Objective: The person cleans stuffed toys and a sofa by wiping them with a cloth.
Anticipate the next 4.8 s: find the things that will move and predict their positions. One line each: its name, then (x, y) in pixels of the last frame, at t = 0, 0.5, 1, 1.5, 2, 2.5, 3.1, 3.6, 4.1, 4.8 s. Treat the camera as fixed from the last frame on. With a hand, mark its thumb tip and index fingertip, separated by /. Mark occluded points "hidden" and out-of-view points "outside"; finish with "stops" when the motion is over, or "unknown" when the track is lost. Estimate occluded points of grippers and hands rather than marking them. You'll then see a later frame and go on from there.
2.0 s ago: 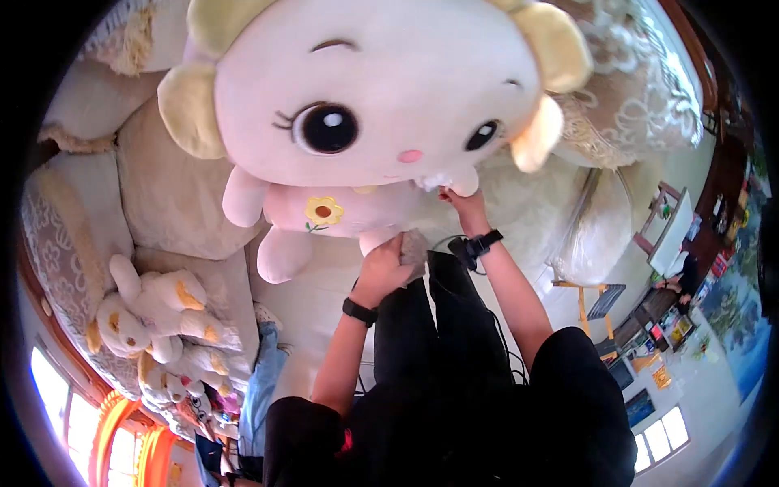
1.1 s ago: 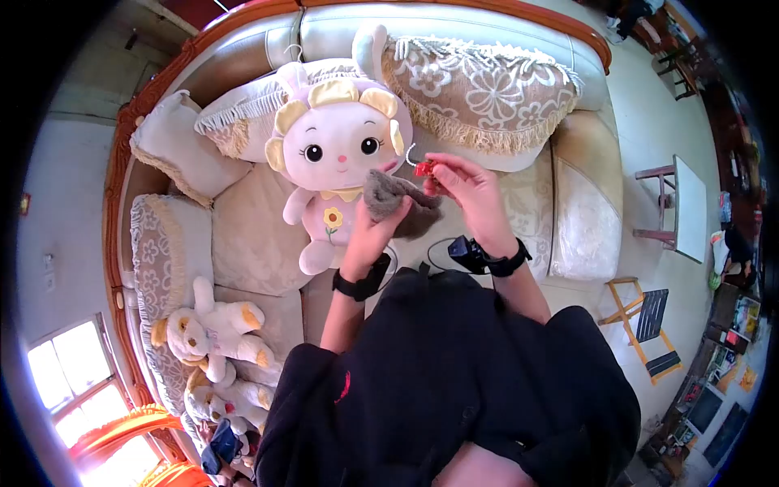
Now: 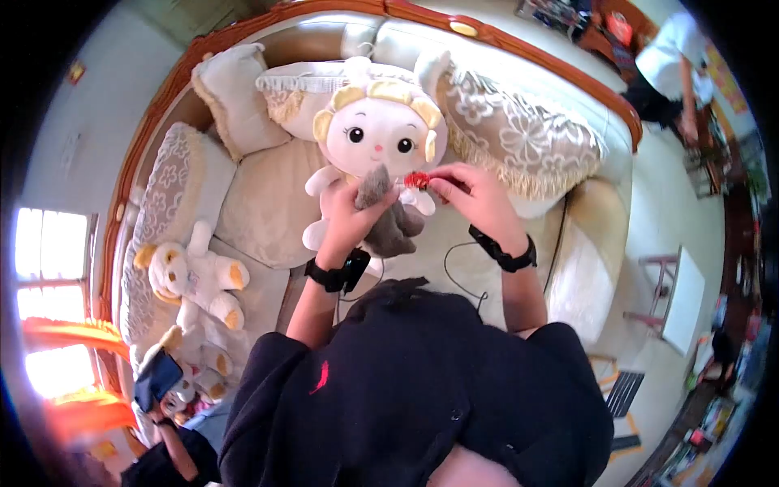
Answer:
large pink plush rabbit: (374, 158) (374, 158) (374, 158) (374, 158) (374, 158) (367, 140) (375, 151) stops
gray cleaning cloth: (387, 213) (306, 246) (276, 258) (350, 209) (370, 198) (320, 117) (341, 136) (349, 164) (441, 195) (369, 189)
small red ornament with ring: (416, 180) (525, 170) hidden hidden hidden hidden hidden hidden hidden hidden
left hand: (395, 192)/(393, 187) (305, 233)/(301, 226) (275, 243)/(272, 241) (350, 213)/(353, 199) (342, 200)/(366, 171) (310, 115)/(314, 100) (321, 144)/(328, 137) (323, 185)/(338, 173) (418, 192)/(423, 185) (340, 176)/(359, 172)
right hand: (436, 185)/(432, 178) (525, 172)/(520, 170) (309, 159)/(310, 141) (370, 258)/(379, 240) (372, 217)/(385, 202) (337, 134)/(339, 111) (350, 143)/(345, 134) (355, 166)/(349, 162) (457, 201)/(453, 189) (363, 214)/(377, 199)

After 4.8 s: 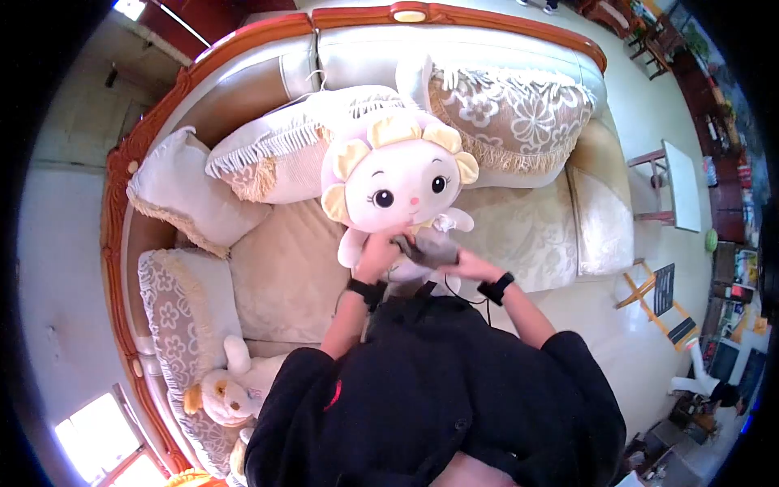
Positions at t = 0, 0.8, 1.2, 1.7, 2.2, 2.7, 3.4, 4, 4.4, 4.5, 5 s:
large pink plush rabbit: (402, 197) (401, 202) (416, 210) (355, 220) (352, 190) (356, 225) (337, 239) (307, 236) (315, 216) (322, 204) (340, 194)
gray cleaning cloth: (430, 248) (391, 163) (436, 228) (353, 229) (350, 187) (346, 193) (321, 221) (307, 288) (340, 202) (336, 198) (330, 182)
left hand: (395, 250)/(414, 238) (372, 159)/(338, 164) (415, 233)/(393, 250) (310, 234)/(310, 227) outside outside outside (303, 313)/(299, 291) (329, 260)/(314, 244) (358, 232)/(347, 224) (367, 195)/(363, 201)
right hand: (436, 276)/(435, 250) (408, 153)/(429, 147) (461, 209)/(471, 207) (394, 206)/(419, 204) (371, 172)/(389, 169) (369, 185)/(386, 180) (346, 224)/(364, 210) (320, 305)/(329, 289) (331, 185)/(339, 174) (325, 172)/(332, 160) (331, 195)/(328, 184)

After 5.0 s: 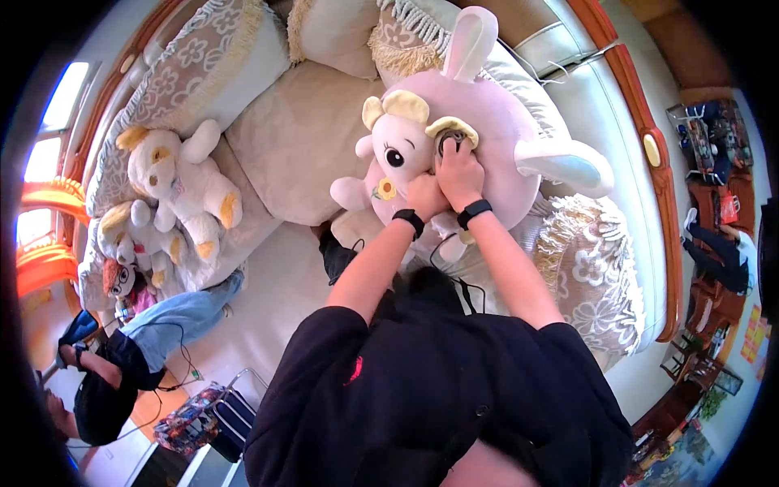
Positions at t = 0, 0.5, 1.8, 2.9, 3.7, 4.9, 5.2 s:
large pink plush rabbit: (438, 158) (429, 161) (454, 156) (450, 124) (429, 134) (429, 214) (495, 316)
gray cleaning cloth: (450, 146) (416, 195) (501, 214) (455, 155) (414, 117) (408, 330) (482, 417)
left hand: (455, 194)/(445, 190) (402, 228)/(398, 220) (501, 186)/(505, 182) (433, 127)/(432, 123) (417, 120)/(417, 115) (401, 296)/(413, 281) (461, 386)/(473, 374)
right hand: (437, 157)/(448, 149) (415, 193)/(426, 177) (518, 217)/(532, 189) (474, 118)/(487, 108) (418, 142)/(420, 127) (427, 343)/(426, 346) (505, 443)/(515, 428)

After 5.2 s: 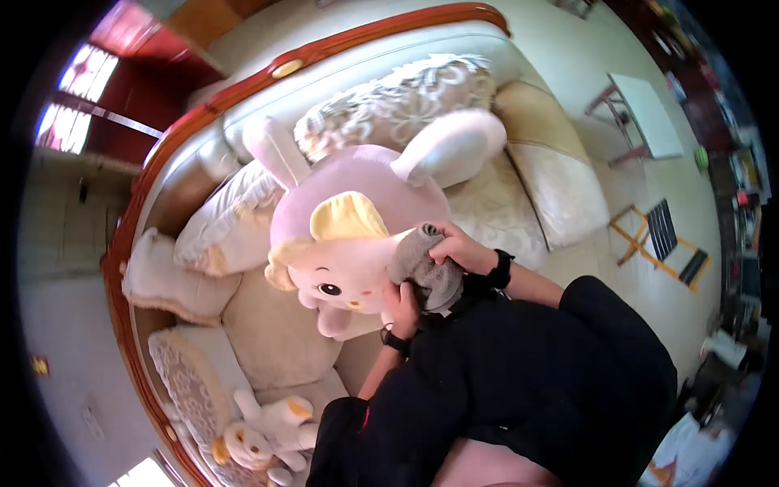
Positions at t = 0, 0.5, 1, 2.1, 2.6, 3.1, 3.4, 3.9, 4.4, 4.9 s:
large pink plush rabbit: (359, 237) (475, 193) (483, 193) (517, 181) stops
gray cleaning cloth: (426, 270) (474, 219) (510, 198) (521, 284) (514, 295) (518, 285) (552, 257) (554, 182) (548, 202) (533, 223)
left hand: (403, 282)/(400, 268) (450, 217)/(446, 210) (490, 194)/(498, 176) (505, 274)/(509, 267) (512, 278)/(515, 272) (517, 290)/(513, 272) (554, 248)/(553, 220) (543, 175)/(549, 157) (541, 216)/(546, 199) (517, 235)/(523, 219)
right hand: (430, 255)/(408, 242) (494, 211)/(500, 192) (522, 203)/(519, 184) (520, 302)/(535, 286) (528, 308)/(528, 308) (545, 295)/(549, 287) (579, 258)/(585, 251) (559, 177)/(564, 169) (545, 216)/(553, 211) (546, 234)/(544, 225)

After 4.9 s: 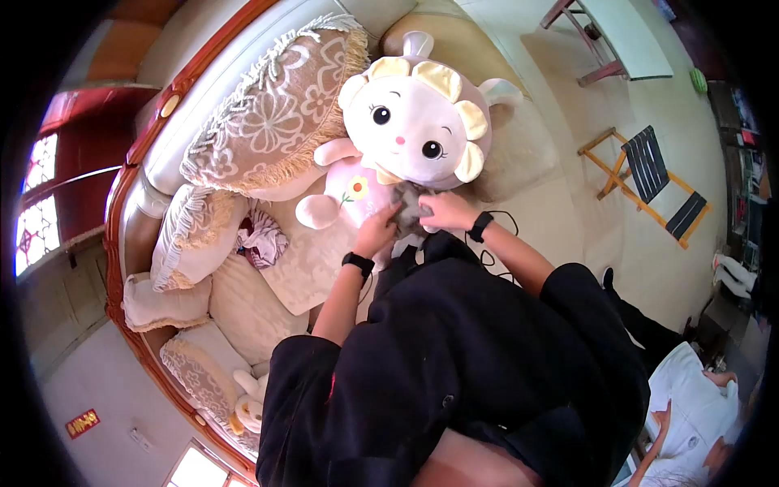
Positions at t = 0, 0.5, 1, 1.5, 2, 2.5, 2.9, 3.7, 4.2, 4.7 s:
large pink plush rabbit: (402, 146) (402, 146) (408, 145) (400, 153) (402, 171) (387, 168) (387, 168) (407, 150) (351, 227) (224, 281)
gray cleaning cloth: (410, 207) (400, 84) (419, 109) (423, 135) (424, 192) (350, 246) (400, 237) (437, 187) (352, 289) (229, 305)
left hand: (392, 224)/(400, 202) (373, 137)/(374, 109) (394, 122)/(379, 99) (405, 164)/(395, 140) (404, 231)/(403, 210) (346, 262)/(351, 245) (374, 239)/(377, 218) (400, 105)/(365, 92) (295, 184)/(306, 186) (169, 341)/(176, 331)
right hand: (422, 222)/(424, 208) (444, 129)/(450, 112) (408, 103)/(425, 77) (419, 137)/(428, 110) (416, 214)/(424, 189) (366, 251)/(352, 222) (419, 223)/(423, 209) (457, 177)/(458, 173) (372, 301)/(371, 282) (223, 292)/(217, 276)

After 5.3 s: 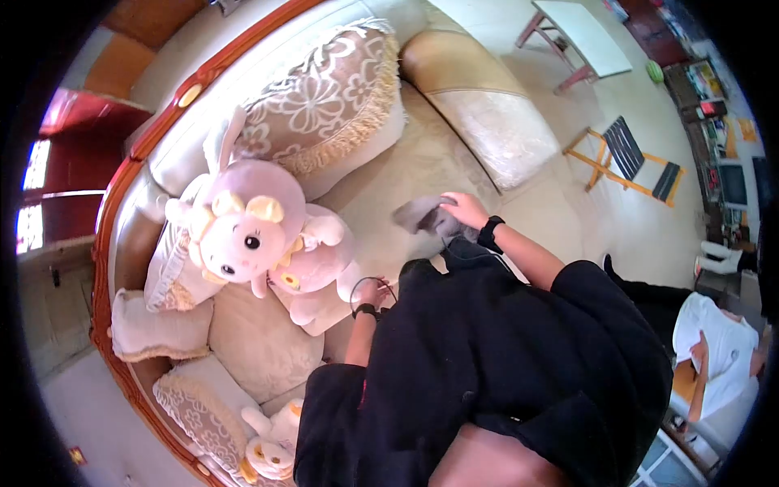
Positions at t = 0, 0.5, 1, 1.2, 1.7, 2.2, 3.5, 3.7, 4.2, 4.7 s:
gray cleaning cloth: (428, 217) (486, 183) (524, 183) (523, 167) (512, 131) (518, 129) (513, 155) (541, 150) (507, 150) (513, 142)
left hand: (378, 276)/(383, 276) (441, 210)/(429, 194) (505, 182)/(510, 176) (507, 155)/(514, 155) (496, 127)/(505, 120) (499, 128)/(509, 120) (512, 127)/(520, 135) (526, 105)/(536, 108) (477, 122)/(482, 122) (504, 120)/(521, 109)
right hand: (441, 207)/(441, 197) (506, 192)/(504, 179) (546, 186)/(544, 169) (545, 182)/(544, 167) (521, 151)/(529, 140) (520, 154)/(528, 145) (527, 192)/(533, 184) (563, 188)/(568, 181) (513, 194)/(514, 187) (536, 162)/(549, 159)

